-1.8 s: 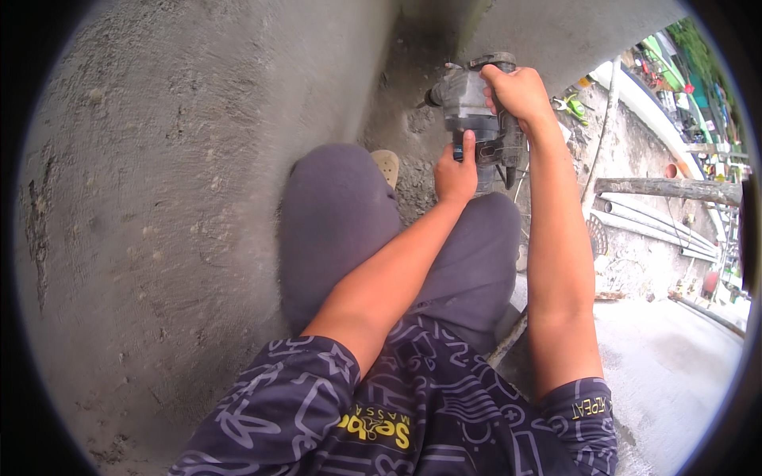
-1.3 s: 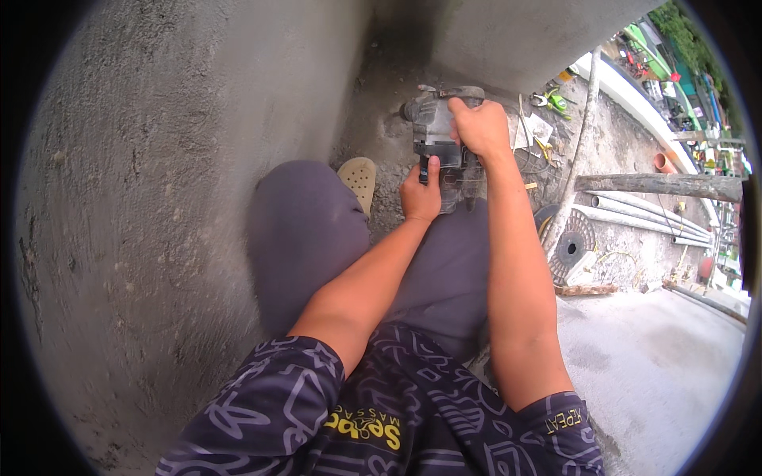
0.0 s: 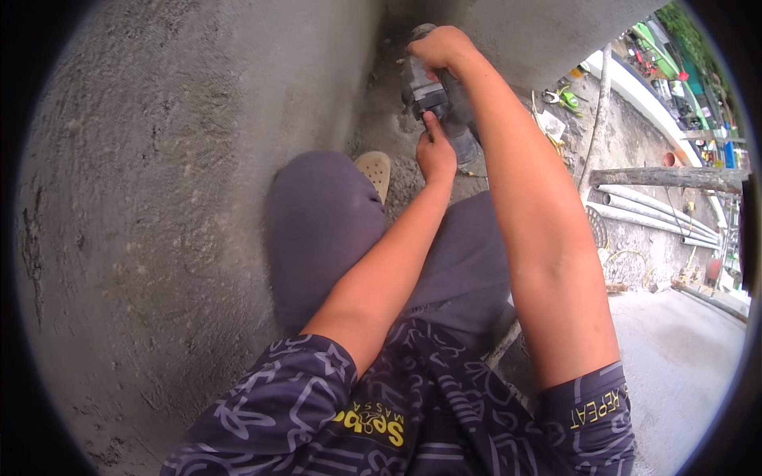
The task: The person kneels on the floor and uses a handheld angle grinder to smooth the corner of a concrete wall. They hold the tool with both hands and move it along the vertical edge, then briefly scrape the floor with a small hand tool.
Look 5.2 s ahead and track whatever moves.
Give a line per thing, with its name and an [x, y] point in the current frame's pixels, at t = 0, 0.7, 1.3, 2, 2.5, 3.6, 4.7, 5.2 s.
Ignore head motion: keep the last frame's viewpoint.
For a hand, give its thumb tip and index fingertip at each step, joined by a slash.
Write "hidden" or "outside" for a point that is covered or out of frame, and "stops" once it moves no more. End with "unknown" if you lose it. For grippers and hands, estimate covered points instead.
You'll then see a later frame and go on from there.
gray and black rotary hammer: [431, 90] [428, 88] [453, 102] [462, 111] [457, 114] [443, 74] stops
left hand: [429, 112]/[440, 131] [425, 107]/[440, 131] [447, 124]/[447, 149] [459, 133]/[458, 147] [452, 133]/[450, 148] [444, 95]/[452, 120] stops
right hand: [421, 58]/[426, 69] [410, 49]/[422, 63] [437, 56]/[448, 73] [465, 69]/[472, 98] [457, 70]/[467, 102] [424, 34]/[432, 44] [427, 35]/[435, 46] [435, 38]/[442, 48]

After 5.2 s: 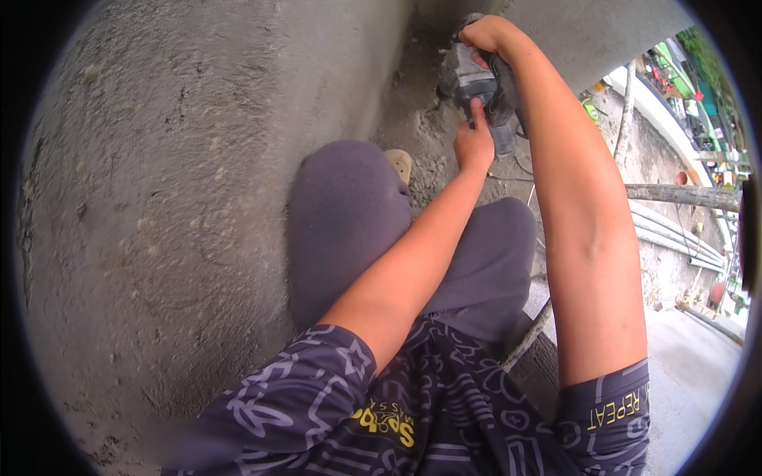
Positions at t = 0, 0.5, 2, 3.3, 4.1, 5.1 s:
gray and black rotary hammer: [475, 81] [481, 85] [472, 120] [514, 121] [495, 106] [465, 112]
left hand: [476, 99]/[473, 126] [481, 102]/[474, 128] [477, 133]/[488, 150] [512, 134]/[491, 155] [493, 123]/[506, 154] [468, 125]/[497, 149]
right hand: [467, 40]/[473, 50] [472, 45]/[480, 57] [456, 82]/[474, 100] [533, 90]/[533, 98] [472, 59]/[494, 76] [443, 75]/[456, 92]

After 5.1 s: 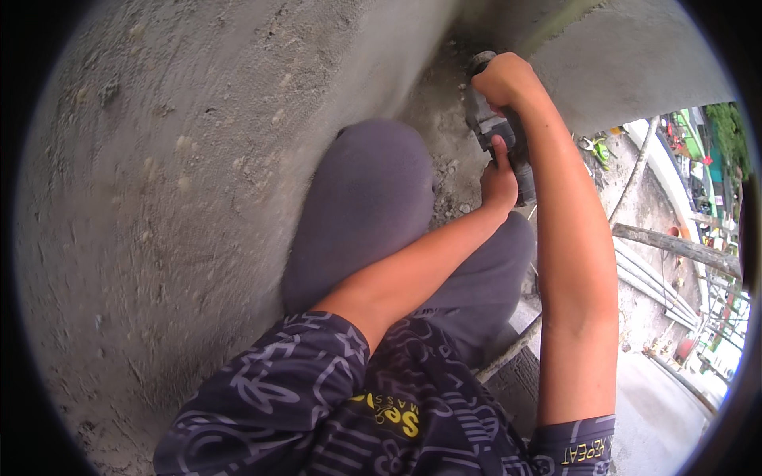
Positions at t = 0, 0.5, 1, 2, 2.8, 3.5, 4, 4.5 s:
gray and black rotary hammer: [494, 124] [507, 132] [507, 134] [513, 142] [522, 126] [484, 110] [472, 120] [492, 132]
left hand: [494, 137]/[512, 166] [505, 144]/[510, 170] [505, 147]/[507, 171] [507, 153]/[494, 174] [521, 141]/[514, 172] [485, 124]/[506, 152] [477, 134]/[501, 154] [494, 143]/[504, 165]
right hand: [484, 84]/[492, 103] [506, 97]/[512, 115] [509, 98]/[513, 118] [522, 105]/[522, 130] [516, 77]/[530, 98] [462, 62]/[471, 75] [448, 78]/[458, 98] [486, 95]/[493, 111]

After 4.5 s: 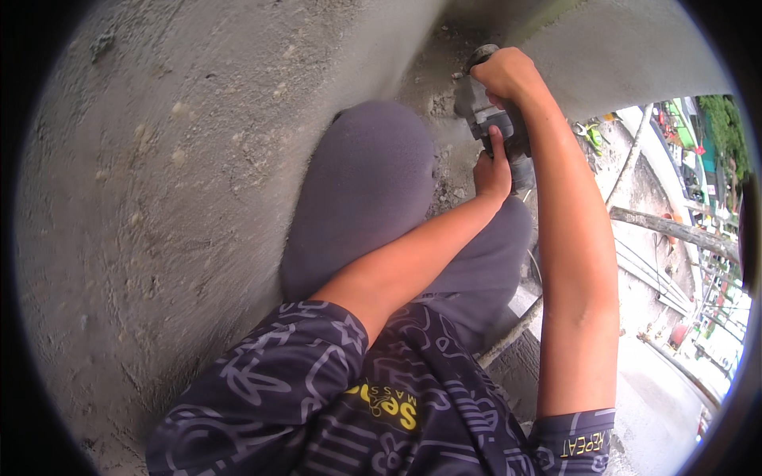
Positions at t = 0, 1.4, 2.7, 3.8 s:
gray and black rotary hammer: [491, 117] [517, 96] [492, 106] [512, 110]
left hand: [492, 127]/[501, 150] [517, 115]/[496, 140] [494, 125]/[497, 146] [519, 129]/[512, 143]
right hand: [485, 80]/[492, 96] [517, 51]/[521, 64] [483, 65]/[493, 85] [505, 63]/[519, 89]

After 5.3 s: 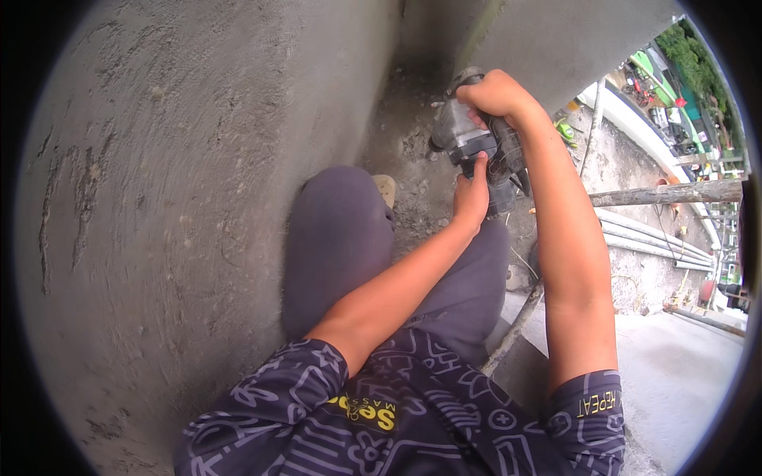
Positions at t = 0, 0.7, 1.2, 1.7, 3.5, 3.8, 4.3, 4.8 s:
gray and black rotary hammer: [474, 137] [435, 126] [436, 119] [447, 137] [430, 142] [422, 142] [422, 143] [412, 143]
left hand: [479, 154]/[469, 172] [448, 144]/[453, 169] [449, 127]/[464, 147] [458, 149]/[473, 166] [432, 150]/[466, 158] [418, 152]/[449, 158] [410, 174]/[429, 178] [400, 182]/[412, 183]
right hand: [458, 94]/[468, 109] [418, 89]/[429, 103] [407, 81]/[424, 90] [432, 92]/[445, 108] [397, 94]/[408, 110] [382, 100]/[396, 111] [384, 114]/[387, 120] [370, 119]/[369, 118]

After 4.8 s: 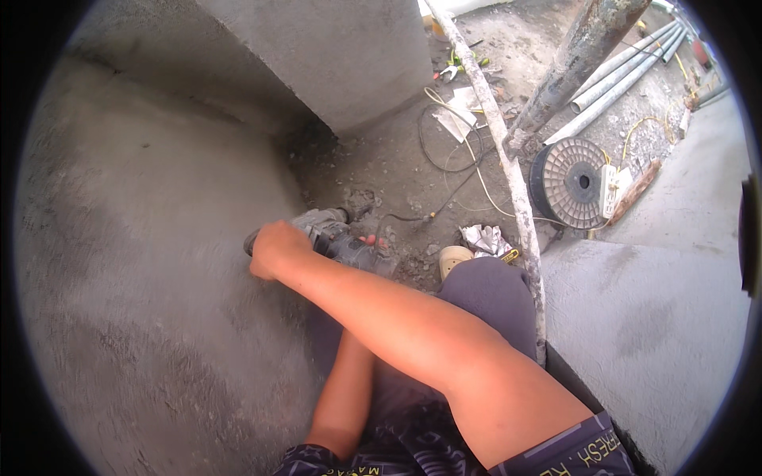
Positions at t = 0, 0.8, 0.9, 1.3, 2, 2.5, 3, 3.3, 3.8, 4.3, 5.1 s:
gray and black rotary hammer: [326, 236] [315, 252] [318, 252] [316, 248] [313, 173] [329, 123] [343, 66] [329, 76] [329, 81] [333, 73] [386, 73]
left hand: [350, 269]/[364, 257] [354, 282]/[368, 273] [354, 280]/[368, 271] [353, 272]/[368, 263] [319, 184]/[338, 186] [355, 35]/[335, 56] [337, 34]/[336, 23] [325, 35]/[327, 22] [327, 44]/[330, 19] [324, 46]/[326, 23] [390, 29]/[374, 15]
right hand: [269, 263]/[274, 257] [259, 284]/[257, 276] [263, 288]/[261, 281] [266, 283]/[268, 278] [273, 94]/[292, 122] [346, 48]/[338, 65] [350, 54]/[346, 71] [344, 58]/[345, 75] [352, 53]/[352, 68] [354, 64]/[354, 76] [295, 229]/[283, 212]

